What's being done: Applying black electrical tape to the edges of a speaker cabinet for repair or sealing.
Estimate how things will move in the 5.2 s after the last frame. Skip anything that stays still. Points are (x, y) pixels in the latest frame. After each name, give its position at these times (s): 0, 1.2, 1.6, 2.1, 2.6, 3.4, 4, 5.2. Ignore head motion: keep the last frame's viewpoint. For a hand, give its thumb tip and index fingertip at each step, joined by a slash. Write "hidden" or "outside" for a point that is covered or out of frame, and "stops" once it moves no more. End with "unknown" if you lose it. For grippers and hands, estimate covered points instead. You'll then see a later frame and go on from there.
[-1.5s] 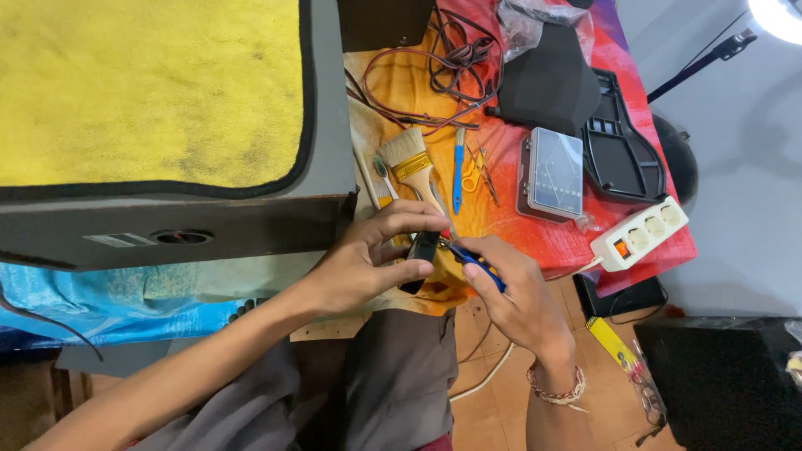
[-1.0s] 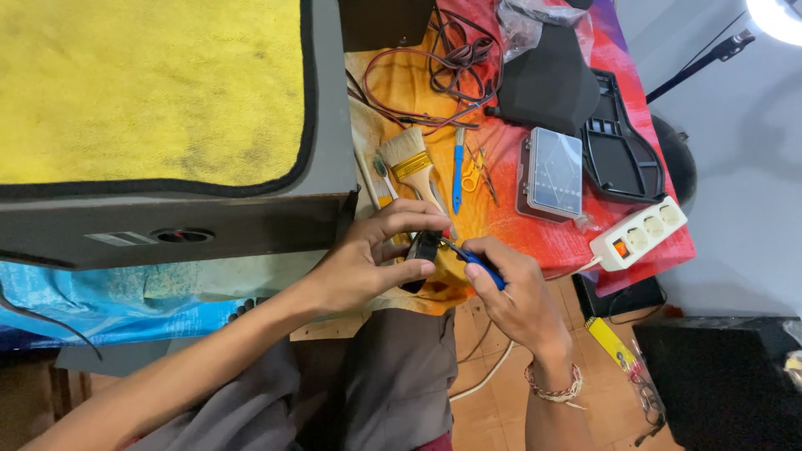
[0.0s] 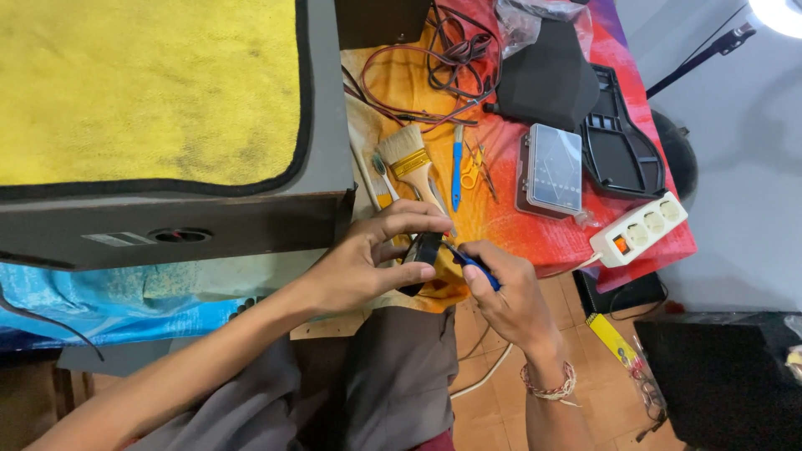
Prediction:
blue-handled cutters: (471, 264) (481, 263) (478, 273) (478, 274) (481, 276) (479, 276) (468, 276) (474, 283)
left hand: (435, 272)/(450, 225) (431, 291)/(436, 246) (428, 288)/(447, 240) (428, 289)/(451, 237) (429, 286)/(455, 238) (427, 284)/(455, 236) (428, 290)/(455, 236) (424, 293)/(456, 246)
right hand: (467, 264)/(455, 259) (481, 267)/(469, 257) (478, 278)/(463, 266) (478, 277)/(458, 264) (478, 276)/(457, 260) (475, 278)/(456, 259) (488, 274)/(454, 266) (479, 284)/(459, 282)

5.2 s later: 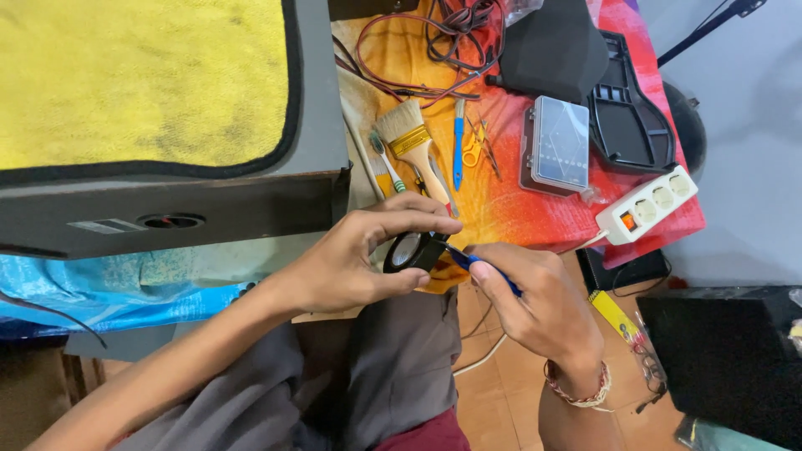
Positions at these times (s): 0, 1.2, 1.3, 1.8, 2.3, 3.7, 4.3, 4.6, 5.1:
roll of black electrical tape: (412, 252) (407, 249) (410, 251) (436, 222) (452, 228) (481, 219) (483, 219) (484, 219) (494, 213)
blue-handled cutters: (476, 264) (479, 237) (478, 233) (479, 174) (488, 189) stops
small piece of black tape: hidden (452, 170) (450, 169) (461, 147) (492, 171) (552, 169) (554, 171) (553, 167) (546, 166)
left hand: (424, 276)/(457, 226) (421, 273)/(448, 170) (423, 274)/(443, 169) (447, 246)/(458, 152) (463, 253)/(486, 161) (492, 246)/(512, 170) (493, 245)/(512, 171) (493, 245)/(512, 171) (505, 242)/(516, 164)
right hand: (482, 265)/(461, 264) (485, 241)/(474, 233) (482, 236)/(473, 223) (476, 183)/(494, 160) (499, 179)/(501, 169) (542, 168)/(550, 163) (547, 167)/(556, 169) (544, 168)/(564, 177) (500, 254)/(517, 172)

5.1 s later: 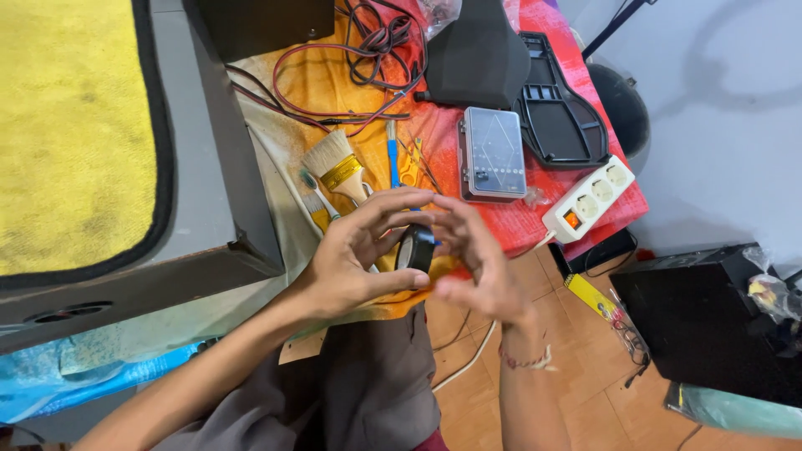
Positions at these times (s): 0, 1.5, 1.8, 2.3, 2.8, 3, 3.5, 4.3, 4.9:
roll of black electrical tape: (415, 249) (184, 403) (266, 356) (335, 302) (338, 294) (340, 295) (327, 306) (327, 316) (331, 314)
left hand: (430, 278)/(429, 195) (124, 400)/(132, 401) (172, 366)/(134, 333) (235, 240)/(219, 197) (220, 227)/(216, 196) (220, 219)/(218, 207) (234, 227)/(202, 204) (214, 229)/(210, 233) (206, 248)/(211, 242)
right hand: (432, 287)/(442, 197) outside/(209, 409) (271, 404)/(285, 368) (366, 273)/(349, 296) (367, 259)/(350, 289) (368, 260)/(351, 287) (352, 268)/(336, 299) (351, 275)/(340, 308) (355, 276)/(342, 307)

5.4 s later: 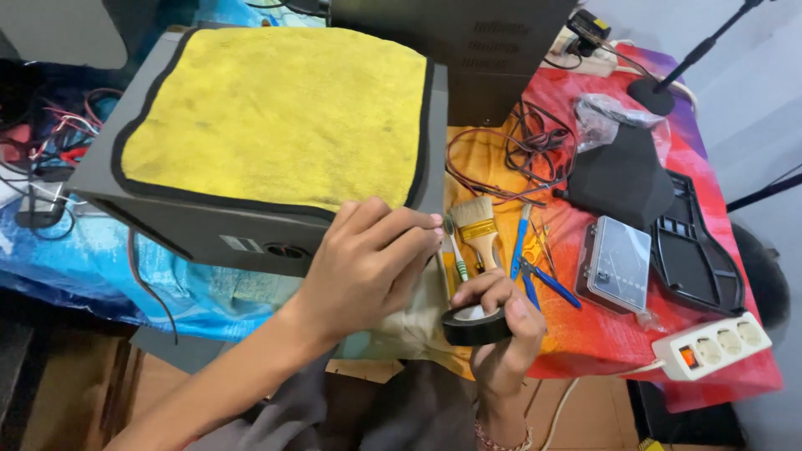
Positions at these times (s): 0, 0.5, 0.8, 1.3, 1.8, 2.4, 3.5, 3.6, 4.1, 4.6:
roll of black electrical tape: (477, 326) (421, 303) (387, 285) (334, 299) (362, 311) (351, 311) (427, 270) (424, 265) (420, 265) (420, 275)
yellow cloth with black trim: (283, 119) (291, 124) (304, 114) (292, 113) stops
left hand: (432, 244)/(429, 245) (342, 255)/(304, 202) (315, 225)/(295, 166) (294, 313)/(304, 284) (316, 301)/(324, 303) (297, 276)/(307, 283) (284, 228)/(284, 239) (287, 227)/(285, 239) (286, 231)/(287, 232) (301, 244)/(288, 241)
right hand: (513, 302)/(482, 322) (458, 302)/(435, 306) (418, 284)/(406, 286) (335, 328)/(356, 310) (349, 339)/(374, 326) (336, 356)/(362, 332) (389, 271)/(424, 259) (392, 263)/(420, 251) (414, 256)/(397, 267) (415, 271)/(395, 282)

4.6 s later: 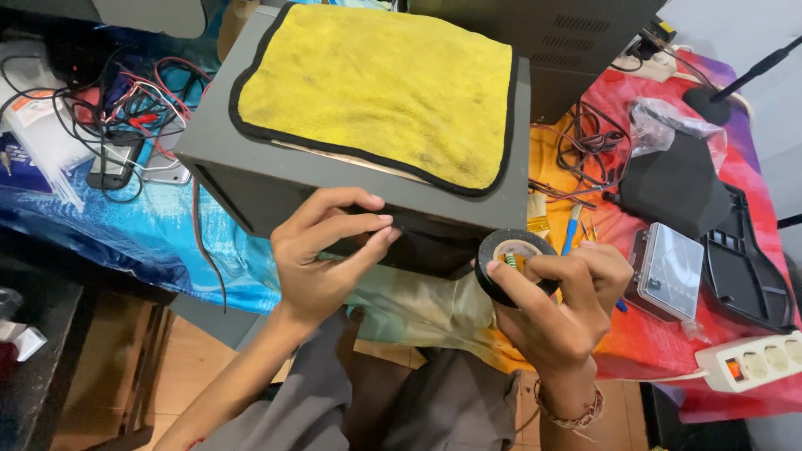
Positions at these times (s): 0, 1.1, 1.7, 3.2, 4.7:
roll of black electrical tape: (516, 266) (503, 265) (503, 261) stops
left hand: (393, 225)/(385, 221) (386, 224)/(380, 217) (383, 215)/(370, 202) (381, 205)/(356, 198) (383, 205)/(353, 196)
right hand: (510, 261)/(489, 270) (503, 262)/(479, 270) (479, 259)/(485, 247) (489, 254)/(472, 233) (488, 253)/(474, 236)

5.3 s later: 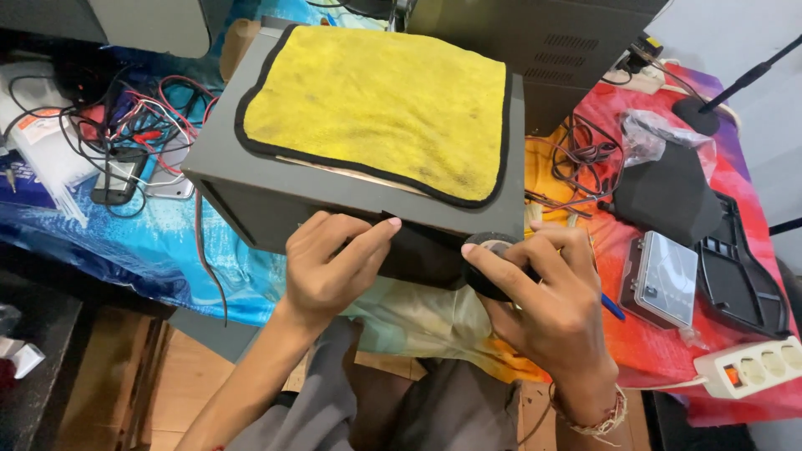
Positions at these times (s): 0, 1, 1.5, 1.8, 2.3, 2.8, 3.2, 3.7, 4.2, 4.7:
roll of black electrical tape: (497, 264) (500, 270) (526, 275) (556, 273) (573, 265) (575, 265) (576, 261) (575, 259) (649, 295) (586, 287)
left hand: (377, 219)/(396, 224) (384, 217)/(392, 211) (382, 215)/(389, 212) (380, 216)/(387, 211) (381, 218)/(386, 212) (381, 219)/(385, 210) (379, 219)/(384, 210) (380, 218)/(385, 211) (420, 248)/(429, 234) (531, 335)/(527, 268)
right hand: (478, 263)/(470, 245) (474, 295)/(502, 275) (492, 305)/(545, 284) (514, 278)/(567, 281) (532, 261)/(585, 276) (534, 256)/(582, 274) (535, 253)/(579, 269) (537, 248)/(578, 267) (613, 281)/(649, 303) (541, 281)/(611, 292)

